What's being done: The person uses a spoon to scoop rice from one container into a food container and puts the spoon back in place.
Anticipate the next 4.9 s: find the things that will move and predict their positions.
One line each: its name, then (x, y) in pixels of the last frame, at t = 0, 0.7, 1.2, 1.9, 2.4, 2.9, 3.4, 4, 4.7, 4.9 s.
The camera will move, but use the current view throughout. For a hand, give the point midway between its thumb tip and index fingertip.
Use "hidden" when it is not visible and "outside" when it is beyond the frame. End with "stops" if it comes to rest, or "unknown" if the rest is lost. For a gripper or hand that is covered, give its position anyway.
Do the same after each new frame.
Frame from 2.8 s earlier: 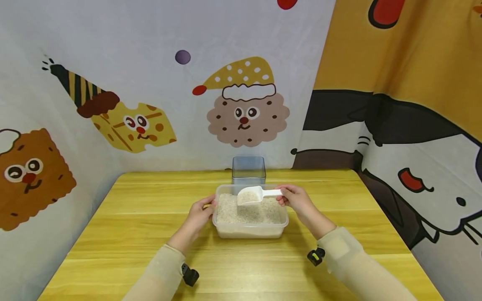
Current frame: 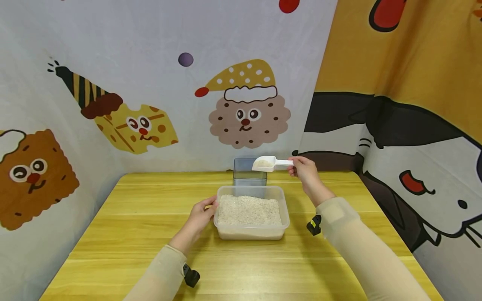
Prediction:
white plastic scoop: (268, 164) (267, 163) (265, 163) (264, 164) (264, 168) (266, 173) (269, 183) (267, 199) (273, 203) (275, 207)
right hand: (293, 159) (287, 156) (279, 158) (285, 160) (290, 167) (292, 172) (295, 180) (287, 191) (282, 198) (281, 201)

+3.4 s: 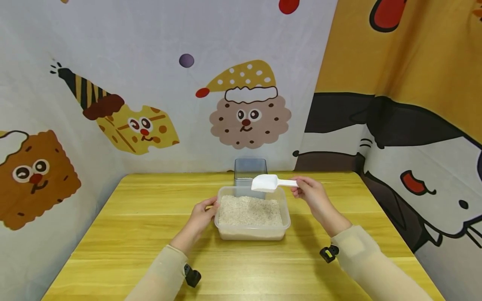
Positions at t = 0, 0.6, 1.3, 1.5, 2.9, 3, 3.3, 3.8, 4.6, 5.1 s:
white plastic scoop: (270, 183) (268, 199) (274, 203) (275, 207) (268, 214) (265, 215) (263, 215) (257, 213) (257, 208) (258, 204)
right hand: (296, 181) (287, 192) (283, 198) (282, 201) (280, 204) (279, 204) (276, 204) (273, 204) (277, 198) (281, 195)

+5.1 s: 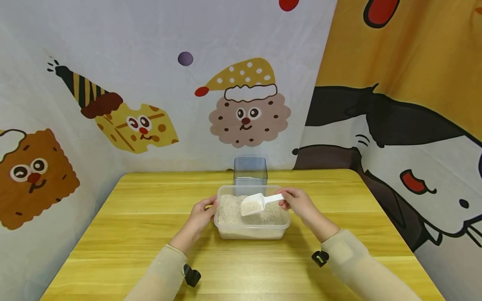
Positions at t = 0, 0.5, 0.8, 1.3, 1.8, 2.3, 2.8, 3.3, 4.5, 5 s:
white plastic scoop: (258, 203) (260, 197) (260, 191) (264, 175) (265, 169) (262, 168) (262, 167) (261, 166) (265, 183) (250, 199)
right hand: (281, 194) (285, 191) (287, 187) (290, 175) (289, 167) (283, 164) (279, 162) (275, 164) (289, 183) (270, 196)

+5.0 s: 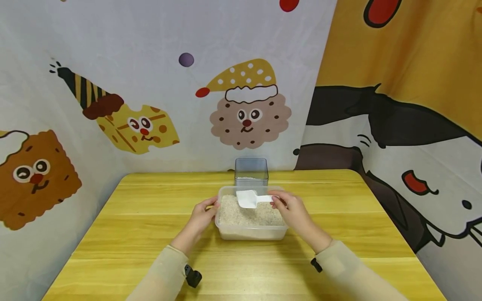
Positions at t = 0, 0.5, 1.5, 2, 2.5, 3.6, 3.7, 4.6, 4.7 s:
white plastic scoop: (251, 199) (247, 203) (238, 208) (242, 204) (248, 196) (259, 185) (260, 182) (266, 166) (266, 166)
right hand: (271, 196) (262, 200) (257, 203) (266, 198) (273, 192) (286, 184) (287, 181) (291, 164) (290, 164)

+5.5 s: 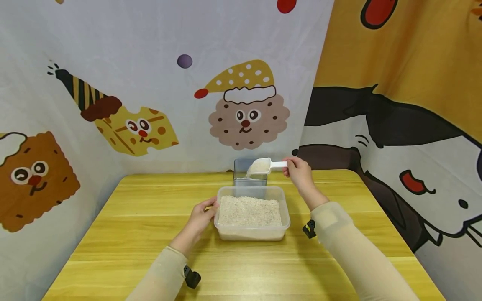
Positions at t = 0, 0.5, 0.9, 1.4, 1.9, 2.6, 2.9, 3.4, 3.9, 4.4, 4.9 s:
white plastic scoop: (264, 166) (263, 166) (262, 166) (261, 168) (264, 169) (262, 192) (257, 199) (254, 205) (250, 208) (244, 208) (241, 208)
right hand: (287, 160) (282, 159) (276, 162) (280, 162) (289, 167) (286, 187) (277, 194) (270, 200) (265, 202) (262, 201) (259, 202)

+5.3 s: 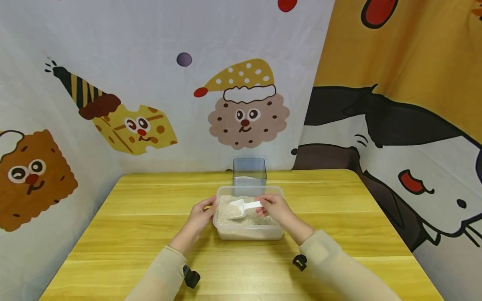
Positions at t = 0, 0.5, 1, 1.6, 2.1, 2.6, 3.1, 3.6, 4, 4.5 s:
white plastic scoop: (240, 208) (241, 206) (242, 203) (249, 197) (253, 194) (256, 191) (258, 186) (266, 173) (273, 167) (277, 166)
right hand: (259, 202) (262, 199) (266, 197) (274, 192) (280, 190) (283, 189) (285, 185) (293, 172) (299, 163) (301, 159)

